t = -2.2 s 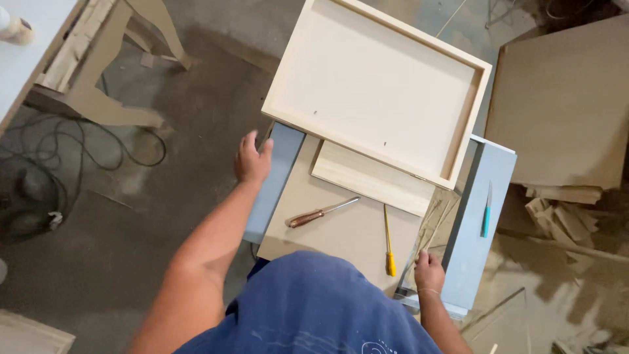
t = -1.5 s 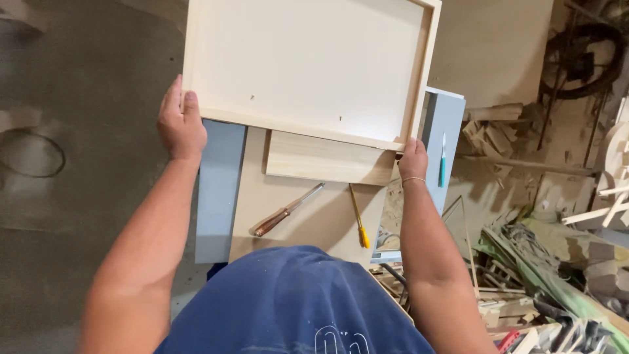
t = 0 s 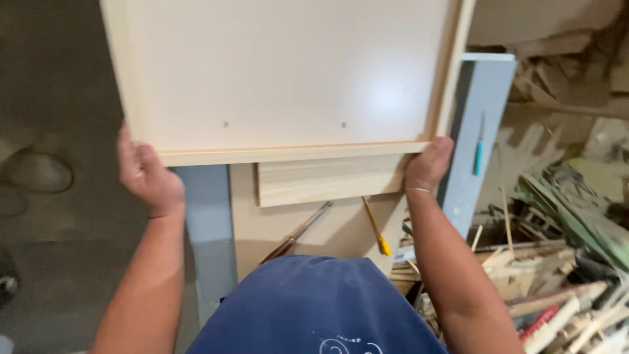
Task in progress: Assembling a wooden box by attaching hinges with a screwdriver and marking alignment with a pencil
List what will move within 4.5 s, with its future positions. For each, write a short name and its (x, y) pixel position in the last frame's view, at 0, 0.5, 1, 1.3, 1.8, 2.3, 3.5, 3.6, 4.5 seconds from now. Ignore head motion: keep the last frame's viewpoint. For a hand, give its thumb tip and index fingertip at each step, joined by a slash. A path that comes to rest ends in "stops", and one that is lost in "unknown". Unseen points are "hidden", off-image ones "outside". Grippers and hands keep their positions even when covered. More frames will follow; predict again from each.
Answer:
shallow wooden box with hinged frame lid: (290, 54) (295, 57) (293, 51) (302, 77) (300, 90) (302, 87) (307, 88) (307, 87) (310, 68)
left hand: (142, 147)/(131, 127) (138, 148)/(126, 128) (139, 143)/(124, 128) (143, 143)/(128, 125) (150, 149)/(137, 133) (223, 179)/(191, 166) (389, 158)/(393, 149) (387, 158)/(392, 148) (388, 159)/(393, 153)
right hand: (444, 143)/(436, 144) (443, 145)/(431, 146) (437, 142)/(430, 140) (439, 143)/(432, 143) (441, 148)/(432, 146) (440, 144)/(432, 141) (405, 156)/(416, 143) (405, 157)/(416, 144) (402, 162)/(415, 155)

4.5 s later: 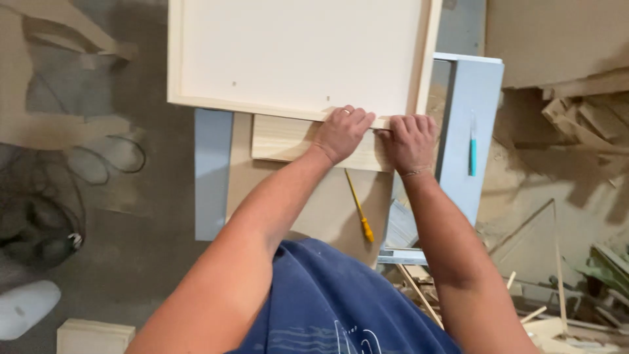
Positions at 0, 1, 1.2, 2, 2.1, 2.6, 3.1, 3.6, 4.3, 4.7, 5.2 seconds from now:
shallow wooden box with hinged frame lid: (300, 35) (306, 28) (309, 28) (289, 43) (287, 47) (286, 49) (287, 49) (286, 48) (288, 39) (292, 30) (285, 32)
left hand: (367, 124)/(371, 118) (181, 168)/(174, 163) (171, 143)/(160, 135) (169, 136)/(157, 121) (165, 141)/(153, 126) (164, 150)/(152, 135) (164, 150)/(152, 134) (209, 174)/(200, 162) (150, 119)/(141, 110) (160, 53)/(149, 52) (181, 48)/(172, 49)
right hand: (382, 130)/(393, 124) (426, 96)/(437, 99) (435, 104)/(445, 110) (418, 168)/(430, 160) (415, 176)/(429, 166) (416, 182)/(429, 171) (413, 184)/(427, 171) (370, 203)/(379, 197) (388, 179)/(407, 172) (373, 167)/(389, 160) (376, 164)/(394, 158)

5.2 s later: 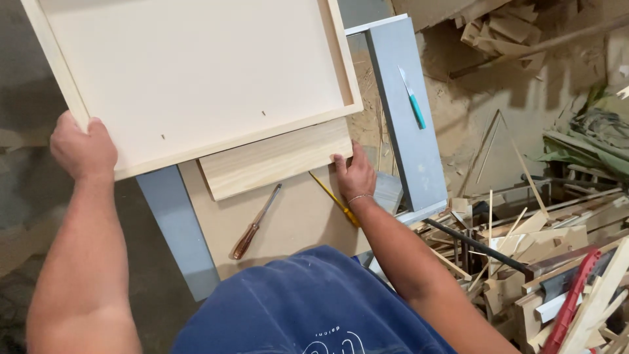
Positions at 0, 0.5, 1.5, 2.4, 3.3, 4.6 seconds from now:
shallow wooden box with hinged frame lid: (195, 61) (196, 62) (207, 68) (204, 66) (204, 68) (191, 137)
left hand: (93, 121)/(84, 126) (76, 125)/(68, 128) (102, 238)/(93, 231) (101, 237)/(87, 230) (102, 239)/(93, 230) outside/(31, 344)
right hand: (337, 154)/(351, 141) (337, 154)/(352, 141) (338, 156)/(352, 145) (337, 156)/(352, 146) (337, 156)/(353, 145) (354, 216)/(358, 210)

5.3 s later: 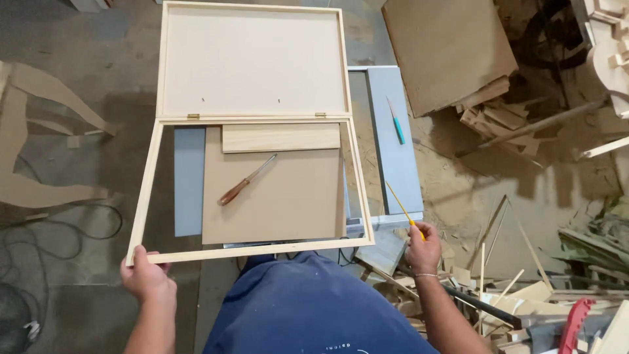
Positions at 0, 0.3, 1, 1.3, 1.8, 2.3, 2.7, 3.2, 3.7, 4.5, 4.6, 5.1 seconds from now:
shallow wooden box with hinged frame lid: (254, 63) (250, 60) (243, 63) (252, 73) (253, 74) (249, 76) (250, 73) (252, 69) (263, 62) (251, 68) (250, 66) (247, 66)
yellow screwdriver: (408, 216) (407, 200) (365, 150) (365, 138) (369, 130) (404, 92) (327, 169) (313, 190) (316, 184) (314, 187) stops
left hand: (138, 248)/(138, 251) (147, 246)/(161, 252) (287, 137)/(281, 120) (304, 131)/(298, 120) (304, 126)/(296, 118) (302, 124)/(296, 118) (302, 123)/(297, 119) (303, 121)/(295, 117) (299, 116)/(294, 111) (297, 114)/(292, 109) stops
right hand: (413, 226)/(414, 225) (414, 211)/(417, 206) (380, 162)/(383, 154) (377, 146)/(380, 139) (389, 135)/(389, 131) (410, 119)/(413, 111) (332, 188)/(333, 179) (311, 205)/(319, 214) (312, 195)/(321, 209) stops

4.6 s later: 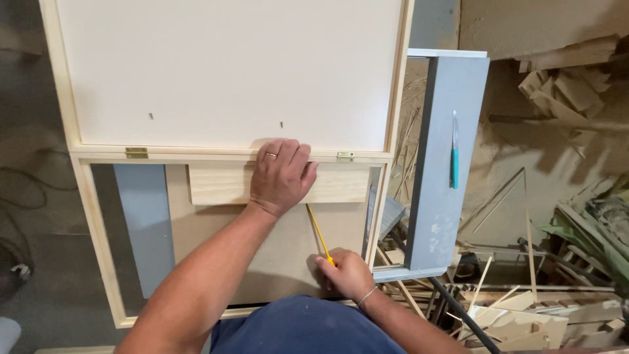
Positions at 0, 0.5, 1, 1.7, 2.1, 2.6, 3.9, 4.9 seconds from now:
shallow wooden box with hinged frame lid: (232, 67) (227, 65) (226, 64) (227, 66) (228, 67) (228, 75) (120, 223) (81, 246)
yellow screwdriver: (322, 244) (322, 244) (321, 245) (321, 245) (321, 243) (326, 242) (364, 342) (265, 346)
left hand: (312, 161)/(305, 154) (313, 157)/(305, 151) (311, 157)/(304, 150) (311, 157)/(304, 152) (312, 159)/(305, 151) (316, 169)/(308, 155) (140, 352)/(142, 344) unknown
right hand: (318, 259)/(329, 280) (317, 259)/(328, 275) (316, 259)/(329, 278) (316, 260)/(328, 275) (316, 257)/(327, 273) (316, 264)/(326, 274) (338, 340)/(332, 334) (245, 353)/outside

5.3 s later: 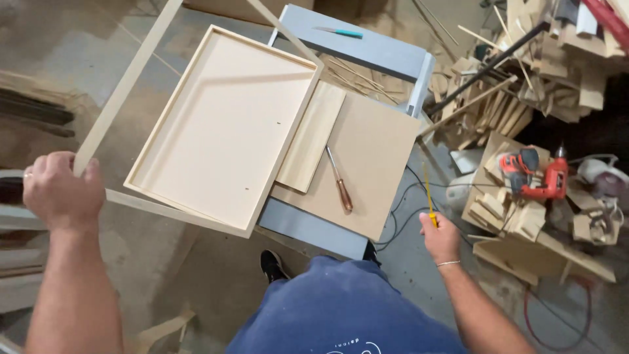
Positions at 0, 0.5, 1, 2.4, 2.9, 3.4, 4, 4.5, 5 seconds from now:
shallow wooden box with hinged frame lid: (228, 130) (227, 125) (230, 120) (232, 108) (225, 113) stops
yellow screwdriver: (430, 202) (372, 260) (341, 247) (306, 289) (312, 288) (315, 288) (317, 294) (304, 300) (306, 302)
left hand: (94, 162)/(76, 161) (126, 165)/(122, 168) (137, 163)/(125, 150) (228, 233)/(248, 215) (257, 204)/(250, 191) (257, 200)/(247, 201) (252, 212)/(245, 203) (252, 212)/(247, 201) (249, 219)/(246, 208)
right hand: (423, 217)/(423, 232) (368, 271)/(375, 288) (327, 255)/(325, 266) (294, 297)/(294, 298) (300, 298)/(299, 298) (302, 297)/(302, 298) (305, 305)/(304, 306) (293, 314)/(294, 316) (295, 315)/(297, 317)

